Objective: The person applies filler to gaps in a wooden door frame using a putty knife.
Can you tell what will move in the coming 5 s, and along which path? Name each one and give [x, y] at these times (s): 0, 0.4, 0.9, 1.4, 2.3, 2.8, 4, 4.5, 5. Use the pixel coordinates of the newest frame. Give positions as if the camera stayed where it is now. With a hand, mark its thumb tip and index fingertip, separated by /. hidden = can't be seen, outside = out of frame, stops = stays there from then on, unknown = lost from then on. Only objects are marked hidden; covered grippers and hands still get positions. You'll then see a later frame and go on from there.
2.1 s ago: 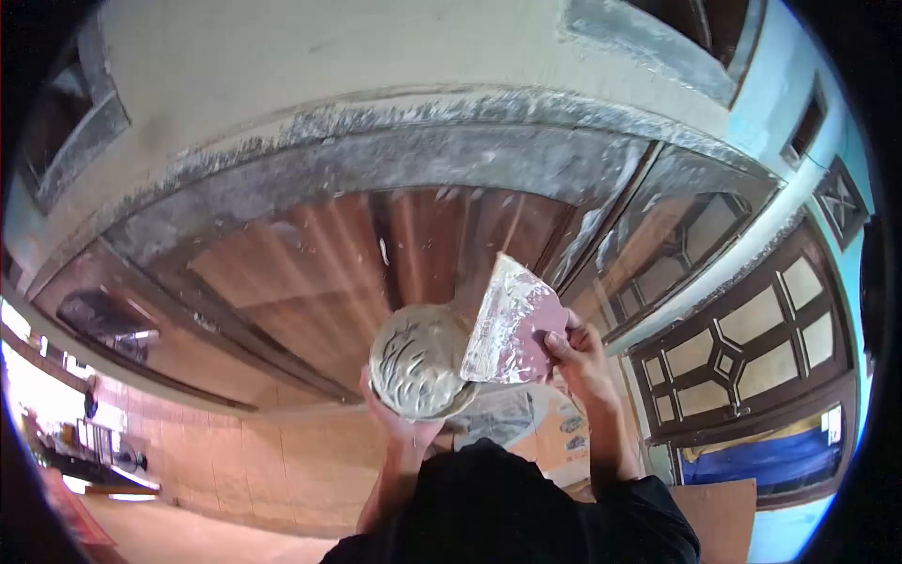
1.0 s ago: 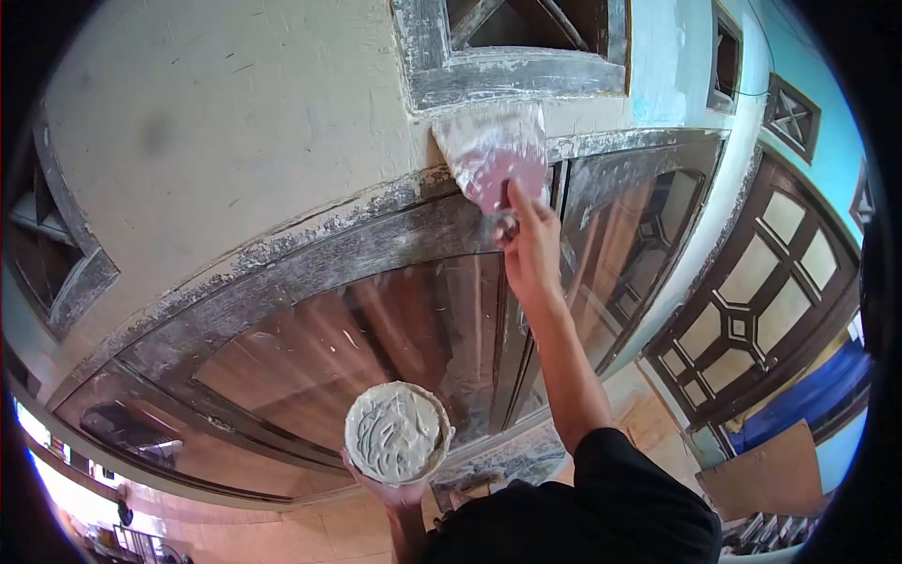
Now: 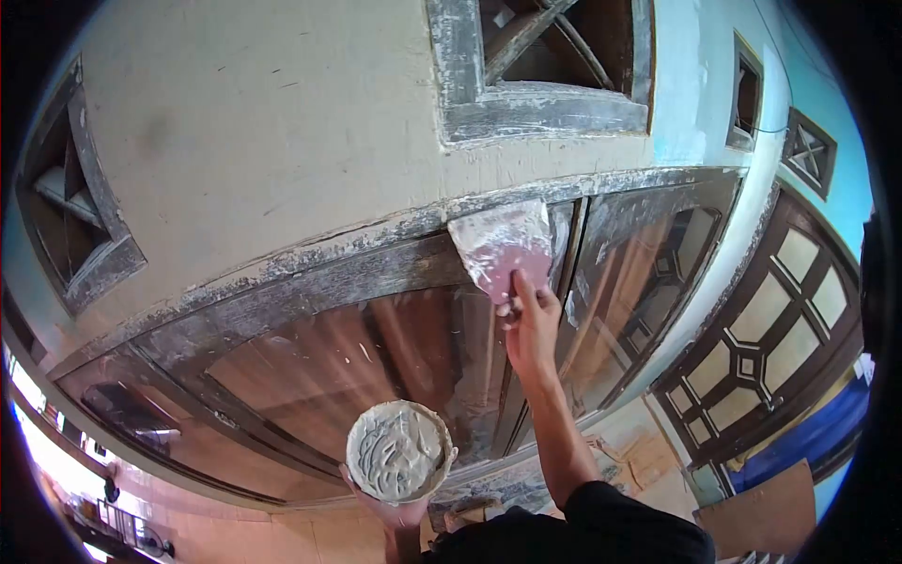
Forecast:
round tub of filler: [399, 453] [380, 445] [372, 462] [368, 461] [323, 424] [370, 487] [376, 466] [382, 465] [391, 457]
pink putty knife: [505, 248] [509, 240] [530, 233] [541, 222] [546, 211] [525, 200] [542, 251] [505, 255] [484, 262]
left hand: [343, 465]/[375, 430] [317, 462]/[348, 419] [305, 475]/[334, 433] [302, 477]/[330, 436] [249, 449]/[280, 396] [297, 504]/[332, 452] [307, 493]/[327, 449] [305, 482]/[325, 435] [312, 468]/[350, 426]
right hand: [524, 272]/[513, 276] [530, 263]/[517, 266] [543, 258]/[530, 265] [558, 250]/[538, 250] [563, 240]/[546, 248] [544, 230]/[530, 236] [556, 272]/[545, 275] [525, 277]/[511, 283] [505, 287]/[494, 295]

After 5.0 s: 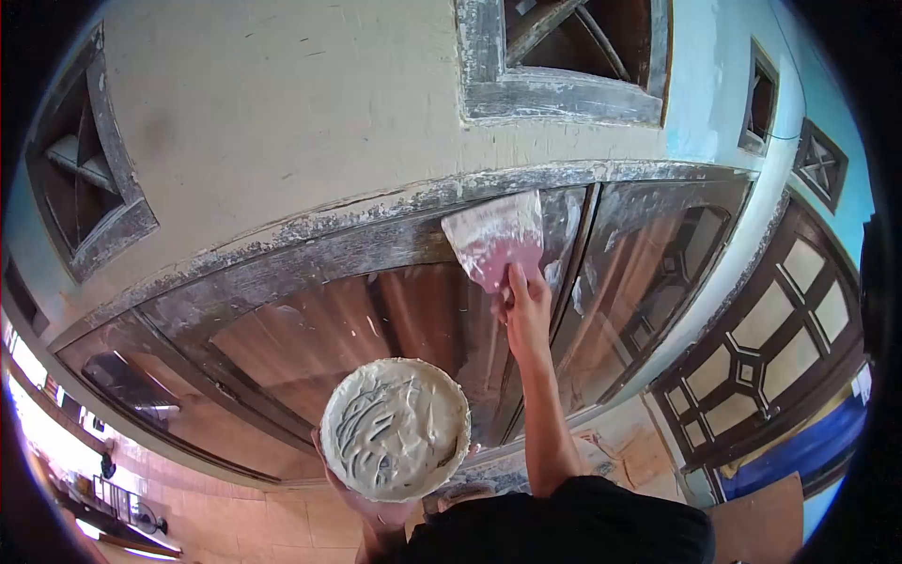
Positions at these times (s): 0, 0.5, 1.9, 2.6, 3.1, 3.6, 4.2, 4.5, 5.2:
round tub of filler: [395, 429] [384, 424] [388, 432] [387, 431] [387, 431] [394, 428] [401, 428] [397, 434] [370, 445]
pink putty knife: [498, 238] [505, 245] [517, 213] [460, 265] [454, 243] [439, 244] [604, 235] [515, 237] [436, 226]
left hand: [314, 438]/[356, 395] [311, 438]/[349, 395] [317, 447]/[352, 404] [321, 445]/[352, 403] [322, 445]/[355, 401] [326, 444]/[354, 402] [332, 439]/[362, 400] [332, 446]/[367, 407] [311, 453]/[347, 416]
right hand: [517, 264]/[506, 272] [521, 264]/[506, 272] [535, 241]/[521, 252] [498, 275]/[480, 282] [485, 246]/[472, 260] [473, 247]/[462, 263] [611, 255]/[604, 257] [545, 263]/[525, 267] [449, 253]/[439, 247]

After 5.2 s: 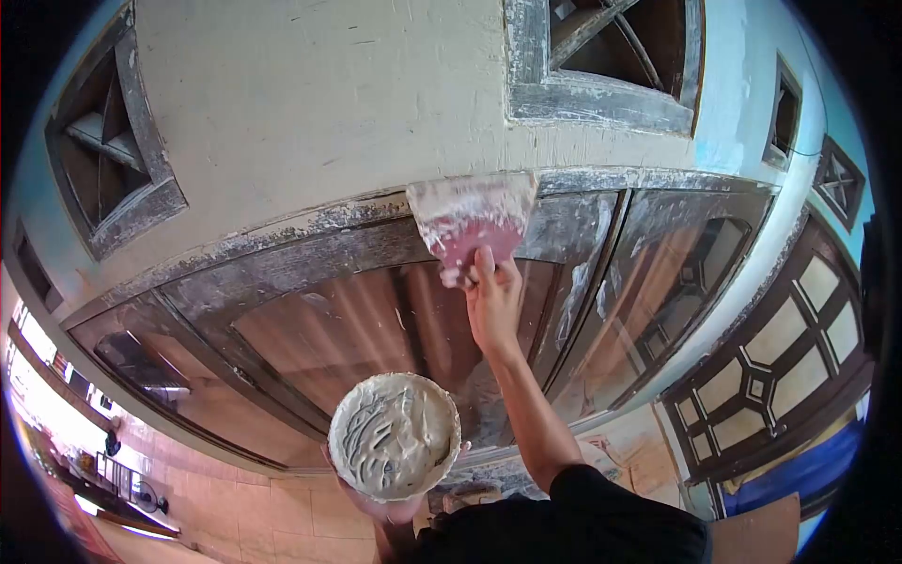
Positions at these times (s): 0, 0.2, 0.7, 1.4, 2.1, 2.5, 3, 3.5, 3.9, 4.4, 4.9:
round tub of filler: [395, 437] [396, 437] [393, 435] [411, 427] [430, 423] [429, 416] [428, 399] [419, 393] [429, 398] [438, 399] [439, 399]
pink putty knife: [474, 221] [466, 230] [479, 233] [532, 228] [573, 241] [562, 287] [511, 367] [541, 438] [531, 343] [508, 370] [494, 368]
left hand: [334, 443]/[374, 407] [332, 445]/[366, 410] [332, 441]/[370, 405] [342, 433]/[379, 394] [365, 427]/[400, 386] [359, 423]/[397, 382] [367, 405]/[410, 373] [357, 398]/[399, 365] [368, 408]/[409, 373] [379, 408]/[421, 375] [380, 406]/[423, 376]
right hand: [485, 249]/[474, 243] [477, 257]/[464, 259] [492, 261]/[477, 262] [544, 253]/[526, 255] [586, 253]/[573, 259] [569, 308]/[560, 310] [553, 357]/[534, 355] [558, 408]/[553, 410] [561, 362]/[550, 365] [527, 387]/[526, 382] [518, 392]/[515, 386]

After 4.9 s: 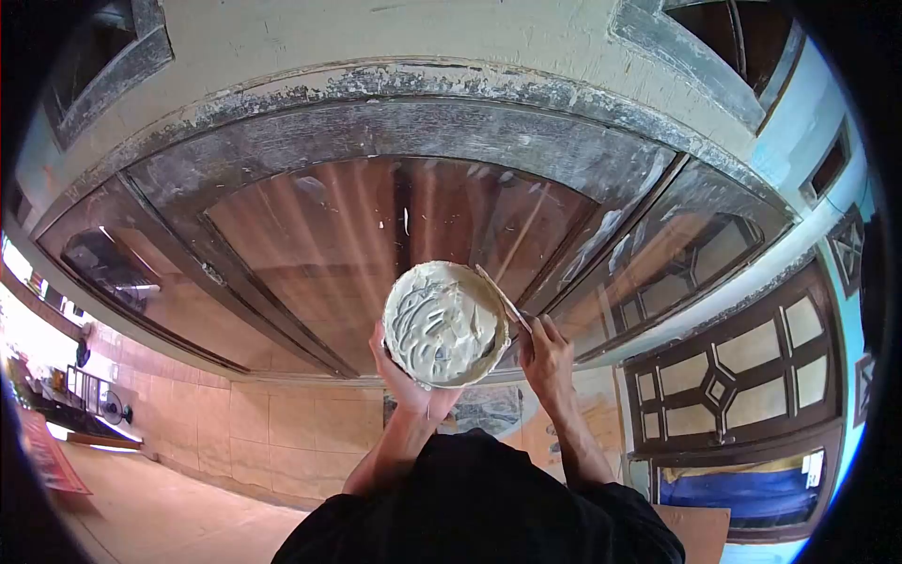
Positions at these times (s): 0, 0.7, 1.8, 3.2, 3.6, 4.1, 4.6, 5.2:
round tub of filler: [445, 324] [449, 329] [447, 323] [475, 308] [487, 307] [484, 308] [483, 308] [492, 311]
pink putty knife: [503, 298] [525, 317] [498, 348] [657, 258] [706, 191] [698, 181] [710, 181] [701, 173]
left hand: [375, 324]/[430, 293] [383, 330]/[436, 297] [387, 324]/[432, 295] [412, 301]/[454, 272] [429, 297]/[470, 269] [426, 299]/[469, 268] [424, 301]/[468, 270] [434, 302]/[478, 272]
right hand: [525, 329]/[523, 322] [557, 309]/[545, 318] [538, 362]/[531, 353] [654, 272]/[646, 264] [702, 214]/[692, 210] [696, 202]/[686, 204] [707, 206]/[697, 204] [702, 197]/[692, 197]

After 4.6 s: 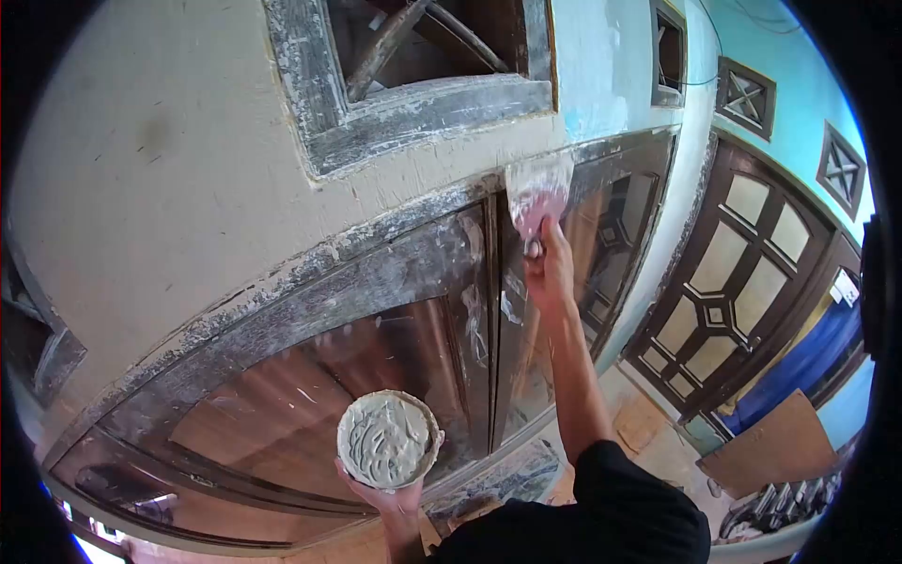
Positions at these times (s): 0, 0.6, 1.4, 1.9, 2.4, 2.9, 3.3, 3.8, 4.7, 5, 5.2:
round tub of filler: [388, 440] [393, 440] [393, 444] [393, 447] [397, 447] [364, 456] [351, 471] [346, 476] [360, 473] [374, 473] [373, 474]
pink putty knife: [538, 192] [526, 192] [520, 202] [538, 199] [552, 187] [525, 213] [419, 204] [413, 209] [409, 402] [413, 435] [412, 433]
right hand: [550, 218]/[540, 223] [539, 214]/[531, 221] [538, 219]/[528, 228] [552, 222]/[541, 232] [562, 206]/[554, 217] [541, 238]/[530, 240] [447, 232]/[434, 235] [433, 233]/[423, 241] [445, 393]/[445, 397] [438, 427]/[451, 432] [440, 423]/[445, 425]

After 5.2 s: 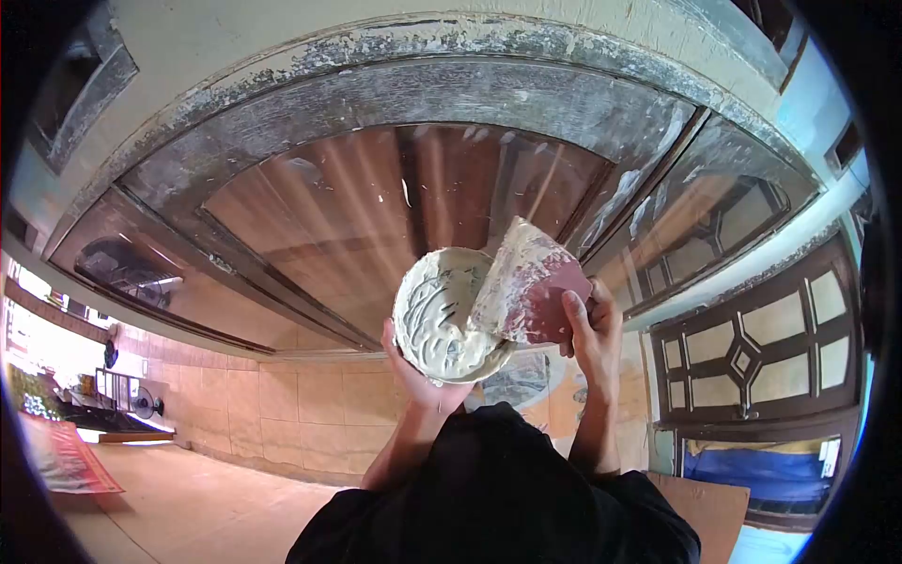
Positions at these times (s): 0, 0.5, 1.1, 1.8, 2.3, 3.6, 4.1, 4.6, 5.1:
round tub of filler: [454, 316] [455, 310] [468, 301] [472, 299] [451, 300] [436, 301] [441, 304] [438, 307] hidden
pink putty knife: [527, 288] [553, 283] [581, 303] [660, 259] [608, 90] [615, 76] [592, 78] [586, 125] [664, 85]
left hand: [387, 319]/[436, 284] [387, 315]/[438, 282] [397, 299]/[453, 271] [404, 292]/[454, 264] [384, 297]/[431, 263] [373, 301]/[417, 264] stops
right hand: [568, 291]/[566, 296] [577, 309]/[611, 285] [589, 346]/[609, 327] [691, 273]/[688, 270] [635, 126]/[628, 129] [634, 116]/[630, 126] [611, 116]/[608, 122] [599, 157]/[597, 165] [661, 125]/[657, 119]

